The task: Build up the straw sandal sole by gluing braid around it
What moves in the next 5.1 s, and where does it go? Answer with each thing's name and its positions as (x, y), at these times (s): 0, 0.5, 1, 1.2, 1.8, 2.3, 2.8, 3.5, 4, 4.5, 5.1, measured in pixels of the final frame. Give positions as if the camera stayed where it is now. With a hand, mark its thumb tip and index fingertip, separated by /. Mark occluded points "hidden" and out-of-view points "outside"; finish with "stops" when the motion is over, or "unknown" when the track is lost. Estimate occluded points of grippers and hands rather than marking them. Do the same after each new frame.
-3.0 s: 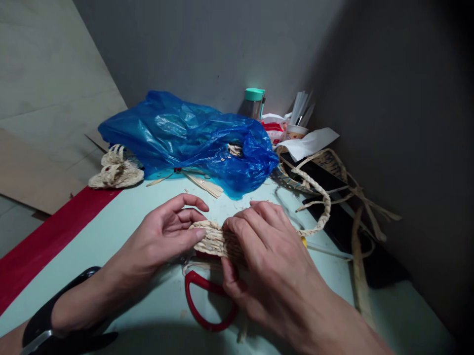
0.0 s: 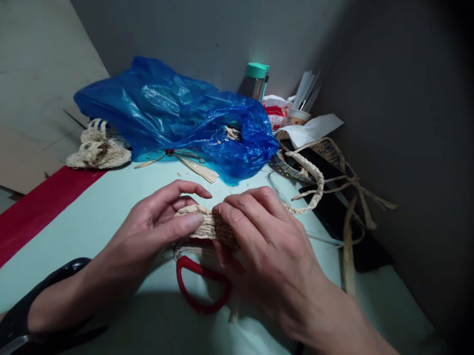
woven straw sole with trailing braid: (211, 225) (207, 209) (215, 215) (211, 220) (213, 229) (219, 209) (212, 249) (226, 216) (235, 199) (230, 207) (226, 166)
left hand: (206, 212)/(206, 198) (190, 192)/(190, 194) (192, 202)/(198, 206) (191, 197)/(203, 210) (202, 214)/(191, 230) (126, 142)/(146, 150) (163, 163)/(167, 164) (191, 188)/(172, 209) (174, 173)/(167, 180) unknown
right hand: (222, 227)/(212, 218) (258, 208)/(265, 173) (219, 209)/(219, 235) (219, 214)/(217, 241) (214, 227)/(217, 255) (228, 203)/(229, 224) (247, 231)/(232, 271) (257, 202)/(251, 232) (263, 193)/(251, 211) (267, 189)/(239, 205) (266, 128)/(239, 166)

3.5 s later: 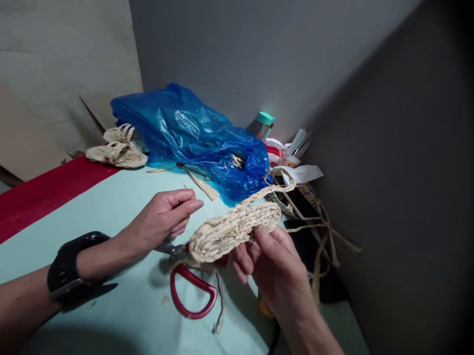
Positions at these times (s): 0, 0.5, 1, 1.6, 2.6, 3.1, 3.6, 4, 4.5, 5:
woven straw sole with trailing braid: (235, 232) (242, 221) (241, 226) (241, 197) (235, 212) (220, 218) (211, 209) (217, 226) (192, 244) (174, 227)
short straw scrap: (220, 296) (220, 296) (220, 296) (220, 296) (220, 296) (220, 296) (220, 296) (220, 296) (220, 296) (212, 280)
left hand: (205, 204)/(186, 218) (199, 191)/(192, 195) (206, 173)/(172, 198) (221, 191)/(208, 195) unknown
right hand: (258, 226)/(251, 246) (263, 220)/(250, 232) (268, 219)/(245, 225) (273, 183)/(249, 198) (257, 199)/(239, 216) (240, 235)/(241, 214) (297, 251)/(288, 250) (251, 229)/(255, 206) (334, 216)/(317, 221) outside/(209, 315)

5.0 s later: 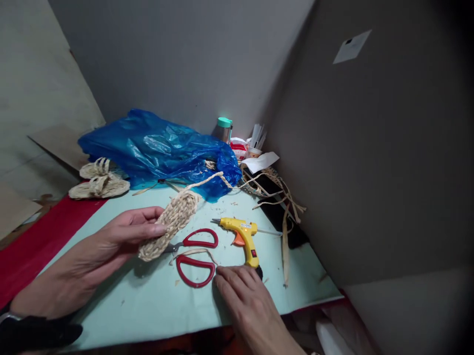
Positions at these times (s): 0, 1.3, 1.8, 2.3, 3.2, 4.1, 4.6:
woven straw sole with trailing braid: (169, 226) (184, 207) (184, 205) (182, 213) (191, 219) (196, 223) (202, 224)
left hand: (174, 228)/(173, 213) (187, 205)/(181, 203) (186, 201)/(182, 201) (183, 206)/(181, 208) (186, 222)/(188, 217) (191, 221)/(189, 223) (193, 224)/(187, 218)
right hand: (227, 297)/(211, 278) (214, 282)/(207, 263) unknown

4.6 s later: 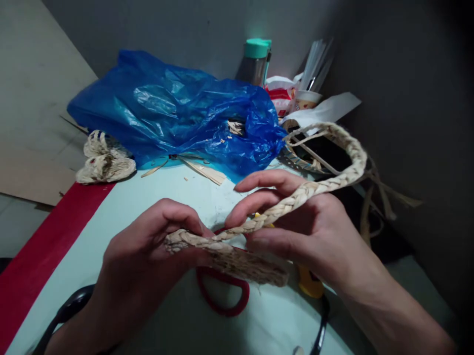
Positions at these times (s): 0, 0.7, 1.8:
woven straw sole with trailing braid: (227, 257) (236, 273) (220, 304)
left hand: (211, 243)/(198, 235) (212, 255)/(212, 253) (214, 288)/(231, 291)
right hand: (239, 234)/(237, 193) (243, 246)/(237, 257) (209, 250)/(217, 235)

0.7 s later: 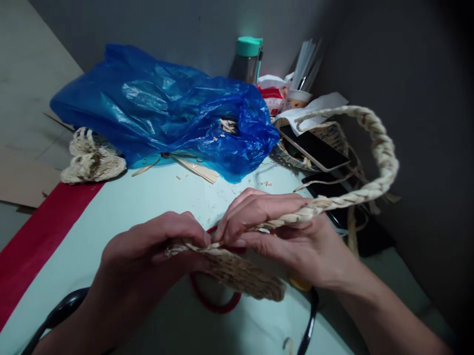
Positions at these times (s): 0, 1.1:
woven straw sole with trailing braid: (226, 268) (206, 298)
left hand: (203, 252)/(202, 250) (199, 282)/(218, 285)
right hand: (232, 242)/(226, 252) (196, 246)/(206, 231)

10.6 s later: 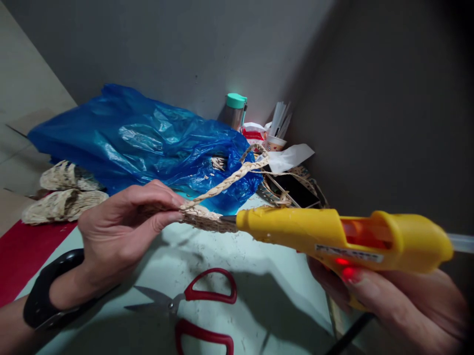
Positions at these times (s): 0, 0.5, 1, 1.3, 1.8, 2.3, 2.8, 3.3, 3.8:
woven straw sole with trailing braid: (199, 217) (197, 217) (183, 200) (162, 179) (184, 218) (207, 247) (213, 250) (216, 251) (212, 244)
yellow hot glue gun: hidden hidden hidden (286, 226) (259, 264) stops
left hand: (182, 214)/(181, 208) (183, 213)/(181, 209) (171, 191)/(166, 186) (154, 168)/(150, 168) (168, 205)/(166, 196) (190, 228)/(193, 226) (199, 235)/(208, 236) (199, 239)/(211, 242) (200, 228)/(205, 230)

